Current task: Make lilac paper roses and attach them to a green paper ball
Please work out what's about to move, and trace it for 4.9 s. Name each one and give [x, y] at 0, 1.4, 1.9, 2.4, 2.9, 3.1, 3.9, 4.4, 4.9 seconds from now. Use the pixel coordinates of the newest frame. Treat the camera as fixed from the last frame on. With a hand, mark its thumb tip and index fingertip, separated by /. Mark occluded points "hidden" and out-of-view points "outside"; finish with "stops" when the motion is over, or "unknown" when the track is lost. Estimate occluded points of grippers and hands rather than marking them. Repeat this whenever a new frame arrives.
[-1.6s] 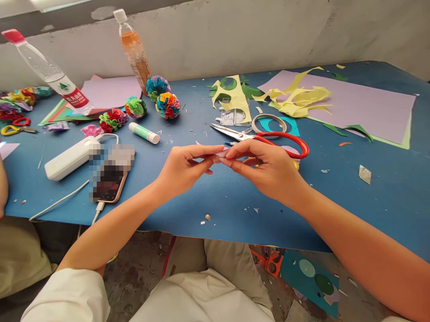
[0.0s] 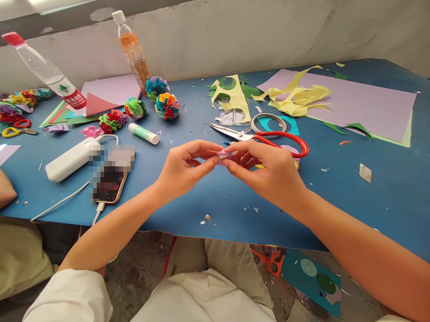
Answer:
folded lilac paper flower piece: [224, 156] [223, 154] [224, 152] [222, 149] [222, 155] [221, 152] [215, 142] [195, 128] [192, 131]
large scissors with red and yellow handles: [259, 138] [259, 138] [259, 138] [259, 138] [259, 138] [259, 138] [254, 142] [279, 113] [275, 139]
left hand: [223, 157]/[222, 152] [223, 162]/[221, 149] [223, 163]/[220, 145] [219, 158]/[223, 146] [223, 166]/[222, 156] [221, 161]/[219, 155] [214, 146]/[215, 147] [201, 130]/[199, 140] [193, 134]/[192, 141]
right hand: [223, 160]/[222, 154] [231, 163]/[227, 153] [232, 166]/[235, 153] [231, 163]/[232, 156] [232, 163]/[231, 165] [232, 163]/[227, 167] [261, 155]/[269, 145] [271, 135]/[284, 117] [266, 166]/[281, 129]

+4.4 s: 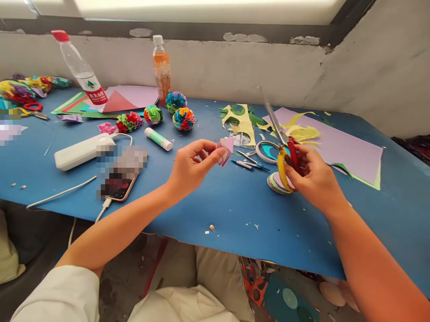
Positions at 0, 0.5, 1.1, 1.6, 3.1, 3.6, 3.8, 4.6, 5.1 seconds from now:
folded lilac paper flower piece: [226, 148] [220, 149] [219, 152] [218, 155] [214, 178] [214, 178] [214, 178] [214, 178] [227, 173]
large scissors with red and yellow handles: [284, 146] [278, 166] [271, 172] [268, 172] [265, 176] [263, 169] [265, 172] [291, 176] [291, 176]
left hand: [226, 149]/[221, 157] [216, 151]/[214, 156] [216, 156]/[218, 160] [216, 155]/[221, 159] [219, 159]/[216, 158] [224, 154]/[223, 149] [229, 167]/[237, 159] [221, 161]/[217, 134] [223, 177]/[226, 169]
right hand: [276, 162]/[287, 149] [268, 188]/[285, 159] [266, 186]/[277, 163] [267, 184]/[273, 163] [272, 181]/[274, 166] [267, 178]/[272, 169] [266, 170]/[263, 164] [240, 170]/[242, 172] [233, 176]/[236, 160]

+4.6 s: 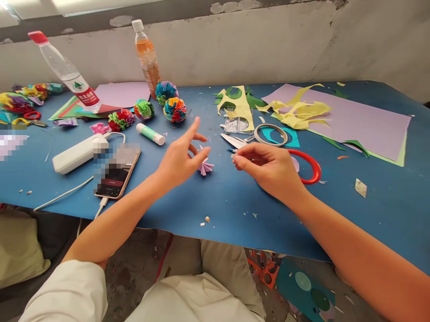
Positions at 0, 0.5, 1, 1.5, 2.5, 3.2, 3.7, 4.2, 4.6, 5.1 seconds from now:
folded lilac paper flower piece: [205, 166] [218, 161] [231, 169] [231, 175] [230, 177] [227, 176] [225, 172] [228, 167] stops
left hand: [211, 149]/[205, 121] [216, 166]/[219, 157] [228, 171]/[231, 164] [224, 174]/[227, 173] [227, 169]/[225, 168] [224, 168]/[225, 171] [224, 164]/[227, 165] stops
right hand: [231, 156]/[235, 159] [224, 164]/[229, 146] [231, 163]/[244, 141] [231, 172]/[236, 147] [231, 169]/[237, 153] [228, 170]/[228, 174] [228, 170]/[228, 175] [230, 164]/[230, 168] stops

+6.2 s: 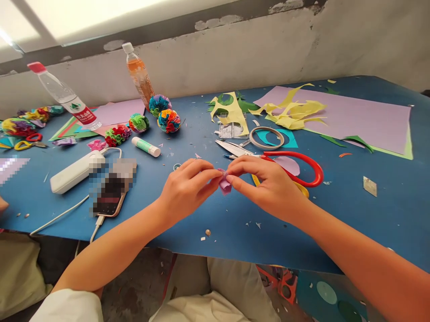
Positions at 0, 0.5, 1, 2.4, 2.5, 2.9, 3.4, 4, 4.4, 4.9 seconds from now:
left hand: [220, 178]/[221, 175] [221, 179]/[221, 178] [218, 177]/[220, 179] [220, 182]/[223, 182] [220, 182]/[223, 182] [220, 183]/[222, 183] [220, 183]/[223, 183] [221, 185]/[223, 184] [221, 186]/[225, 185] [219, 183]/[220, 184]
right hand: [227, 176]/[226, 184] [227, 179]/[220, 181] [226, 180]/[220, 181] [227, 182]/[222, 186] [227, 182]/[222, 186] [226, 183]/[221, 187] [227, 184]/[220, 186] [228, 185]/[222, 190] [231, 185]/[222, 190] [226, 183]/[216, 186]

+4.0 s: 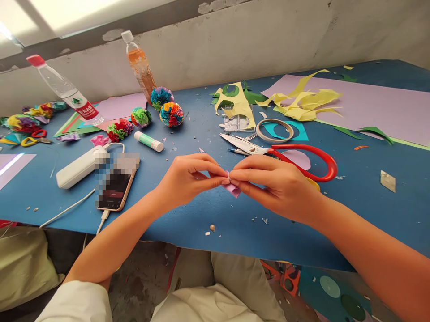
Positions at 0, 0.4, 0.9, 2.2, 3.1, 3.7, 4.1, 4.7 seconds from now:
folded lilac paper flower piece: [231, 186] [233, 186] [228, 183] [228, 183] [228, 184] [230, 191] [231, 196] [230, 198]
left hand: [228, 179]/[230, 178] [227, 181]/[232, 180] [226, 178]/[227, 179] [224, 176]/[221, 180] [225, 176]/[227, 175] [229, 188]/[224, 183] [231, 195]/[223, 188] [230, 192]/[222, 187]
right hand: [235, 180]/[228, 185] [238, 179]/[228, 184] [233, 178]/[222, 181] [234, 176]/[225, 179] [232, 176]/[225, 178] [230, 182]/[226, 188] [232, 183]/[228, 194] [231, 184]/[227, 197]

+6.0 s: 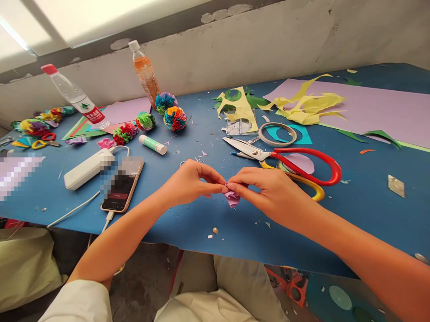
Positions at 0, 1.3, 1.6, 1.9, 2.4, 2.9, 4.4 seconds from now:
folded lilac paper flower piece: [232, 197] [234, 181] [229, 173] [226, 168] [227, 161] [227, 161] [230, 178]
left hand: [233, 193]/[227, 188] [232, 176]/[229, 180] [227, 168]/[223, 173] [220, 153]/[215, 161] [206, 158]/[210, 156] [227, 165]/[223, 163] [224, 177]/[233, 176]
right hand: [231, 182]/[228, 194] [244, 172]/[230, 177] [241, 178]/[231, 180] [241, 177]/[230, 184] [243, 169]/[233, 172] [242, 172]/[232, 172] [235, 174]/[229, 176]

